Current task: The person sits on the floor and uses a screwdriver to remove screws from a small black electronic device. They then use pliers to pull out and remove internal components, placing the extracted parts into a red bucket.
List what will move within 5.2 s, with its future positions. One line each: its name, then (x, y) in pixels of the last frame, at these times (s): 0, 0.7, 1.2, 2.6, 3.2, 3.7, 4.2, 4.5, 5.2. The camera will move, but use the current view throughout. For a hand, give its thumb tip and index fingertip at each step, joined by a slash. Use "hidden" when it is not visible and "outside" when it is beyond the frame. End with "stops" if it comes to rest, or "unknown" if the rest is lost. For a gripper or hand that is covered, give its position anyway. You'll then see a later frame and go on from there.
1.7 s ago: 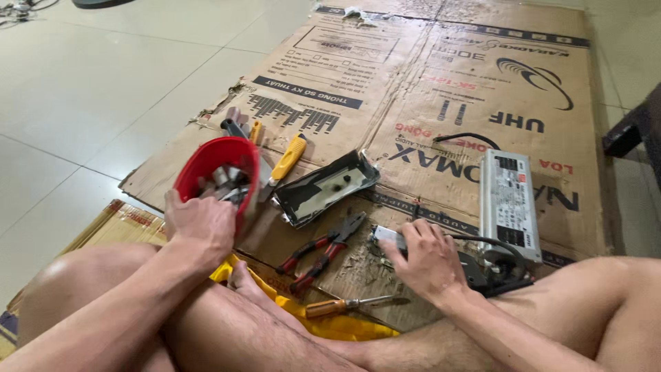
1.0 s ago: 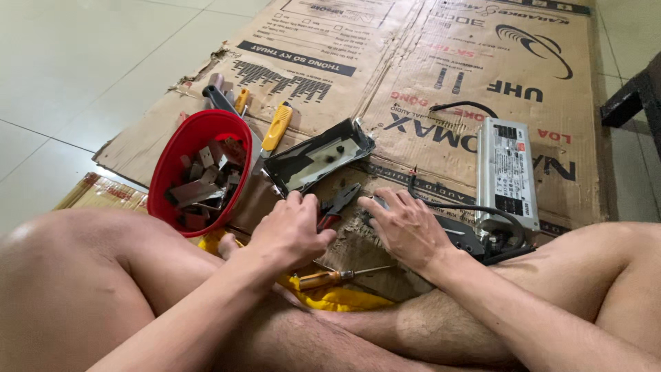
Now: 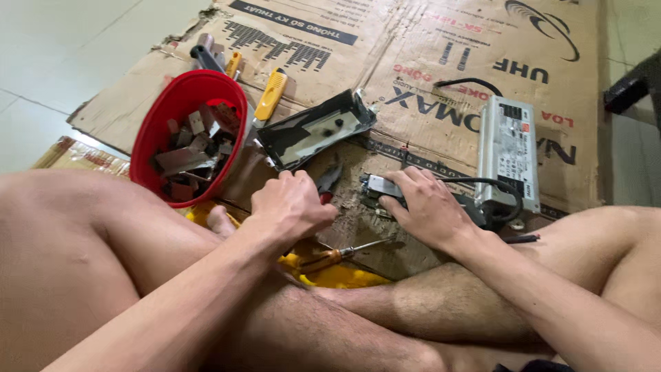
red and black pliers: (319, 196) (296, 176) (314, 182) (341, 200) (336, 190) (340, 194) (320, 191) (311, 197) (311, 197)
left hand: (325, 209)/(300, 191) (283, 176)/(281, 176) (305, 181)/(312, 172) (363, 207)/(343, 226) (335, 204)/(328, 208) (333, 208)/(330, 206) (331, 196)/(315, 178) (371, 189)/(363, 183) (262, 109)/(259, 104)
right hand: (383, 199)/(384, 177) (369, 206)/(384, 191) (371, 205)/(383, 192) (384, 173)/(397, 169) (372, 186)/(383, 168) (383, 183)/(382, 170) (390, 176)/(384, 174) (379, 186)/(373, 191) (384, 198)/(387, 178)

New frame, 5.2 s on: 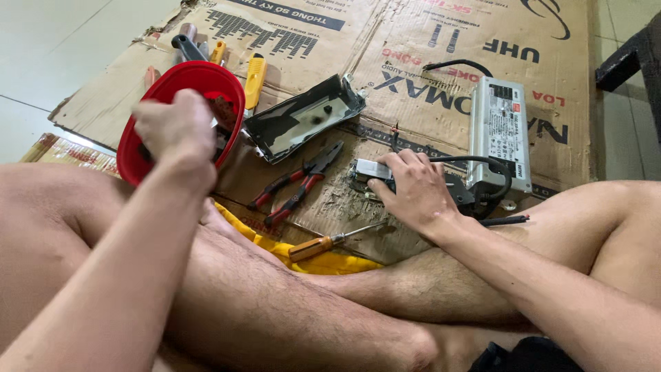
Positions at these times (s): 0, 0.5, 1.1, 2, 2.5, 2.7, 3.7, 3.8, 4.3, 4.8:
red and black pliers: (303, 182) (308, 177) (290, 170) stops
orange-handled screwdriver: (328, 243) (328, 243) (331, 222) (317, 191) (323, 198) (327, 197) (318, 190) (309, 181) (334, 197) (300, 177)
left hand: (245, 96)/(242, 91) (301, 185)/(304, 170) (347, 234)/(339, 235) (332, 187)/(336, 195) (334, 201)/(339, 200) (335, 201)/(339, 201) (331, 192)/(340, 192) (327, 179)/(332, 182) (347, 191)/(349, 198) (315, 176)/(327, 180)

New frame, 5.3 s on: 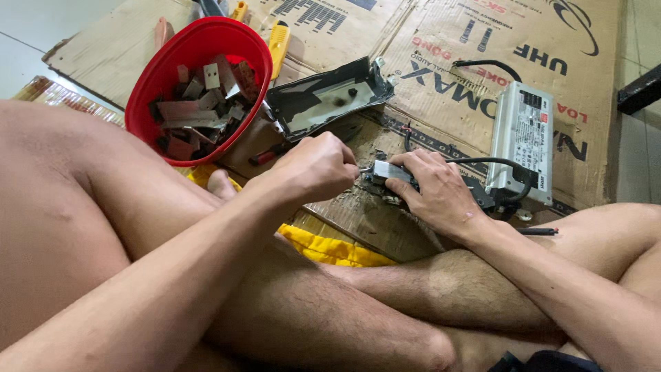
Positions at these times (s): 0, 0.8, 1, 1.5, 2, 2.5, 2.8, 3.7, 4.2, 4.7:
orange-handled screwdriver: (338, 177) (356, 189) (363, 190) (334, 175) (354, 177) (358, 193) (348, 191) (340, 194) (359, 195) (332, 179)
left hand: (354, 172)/(361, 177) (361, 193)/(355, 193) (370, 195)/(361, 195) (348, 180)/(358, 180) (364, 165)/(370, 176) (377, 195)/(368, 199) (356, 195)/(359, 197) (349, 192)/(356, 202) (365, 205)/(366, 208) (340, 181)/(332, 185)
right hand: (388, 180)/(390, 164) (387, 174)/(392, 164) (384, 177)/(393, 165) (388, 179)/(392, 164) (389, 183)/(391, 169) (387, 178)/(393, 166) (388, 179)/(393, 165) (386, 181)/(394, 167) (383, 183)/(395, 167) (396, 171)/(405, 156)

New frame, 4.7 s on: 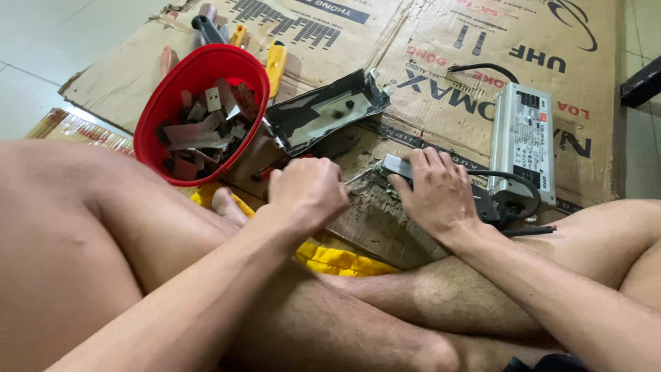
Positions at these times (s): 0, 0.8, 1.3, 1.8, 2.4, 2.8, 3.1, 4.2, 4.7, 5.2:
red and black pliers: (310, 160) (310, 160) (310, 160) (317, 171) (314, 173) (322, 165) (323, 167) (326, 176) (329, 175) (341, 195)
orange-handled screwdriver: (333, 189) (330, 184) (330, 187) (366, 203) stops
left hand: (339, 190)/(333, 194) (336, 191)/(315, 178) (325, 186)/(300, 160) (318, 183)/(307, 161) (324, 176)/(304, 175) (318, 181)/(310, 167) (317, 185)/(309, 166) (314, 191)/(313, 167) (324, 186)/(318, 167) (333, 210)/(323, 215)
right hand: (395, 178)/(404, 163) (385, 176)/(376, 165) (379, 172)/(377, 164) (380, 176)/(384, 162) (381, 174)/(382, 169) (381, 172)/(379, 159) (378, 180)/(384, 161) (401, 184)/(408, 170) stops

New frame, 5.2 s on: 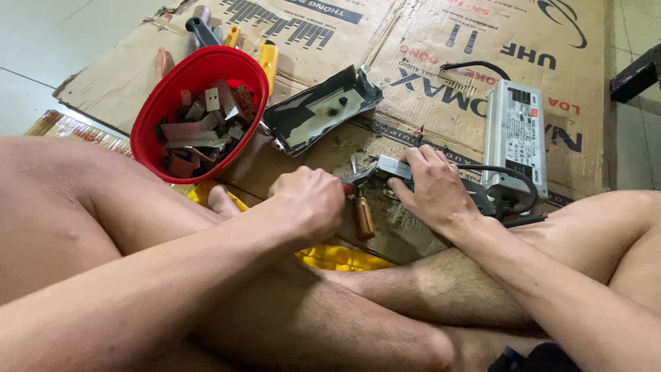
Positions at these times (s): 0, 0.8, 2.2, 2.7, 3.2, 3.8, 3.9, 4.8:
red and black pliers: (336, 191) (328, 168) stops
orange-handled screwdriver: (360, 202) (360, 202) (345, 201) (349, 200) (344, 201) (344, 207) (344, 207) (352, 204)
left hand: (329, 206)/(319, 212) (331, 173)/(308, 158) (354, 210)/(353, 204) (357, 195)/(367, 189) (357, 205)/(367, 206) (355, 217)/(357, 205) (354, 219)/(357, 209) (360, 189)/(367, 193)
right hand: (395, 183)/(401, 165) (377, 170)/(392, 162) (376, 177)/(391, 161) (381, 179)/(392, 164) (381, 190)/(388, 171) (378, 187)/(388, 169) (379, 187)/(388, 169) (385, 186)/(390, 168)

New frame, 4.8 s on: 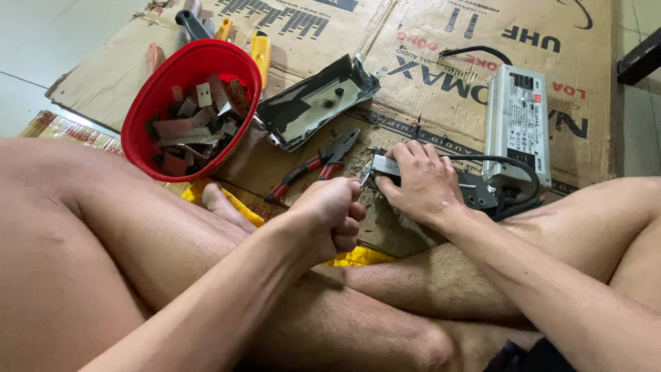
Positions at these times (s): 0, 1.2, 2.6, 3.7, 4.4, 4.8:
red and black pliers: (320, 165) (320, 165) (318, 168) (313, 174) (333, 196) (333, 206)
orange-handled screwdriver: (348, 202) (322, 203) (344, 212) stops
left hand: (356, 186)/(364, 189) (332, 204)/(334, 188) (324, 171)/(303, 165) (313, 184)/(302, 171) (344, 211)/(325, 217) (346, 212)/(340, 225)
right hand: (383, 181)/(388, 162) (379, 180)/(388, 162) (368, 166)/(388, 160) (371, 185)/(390, 167) stops

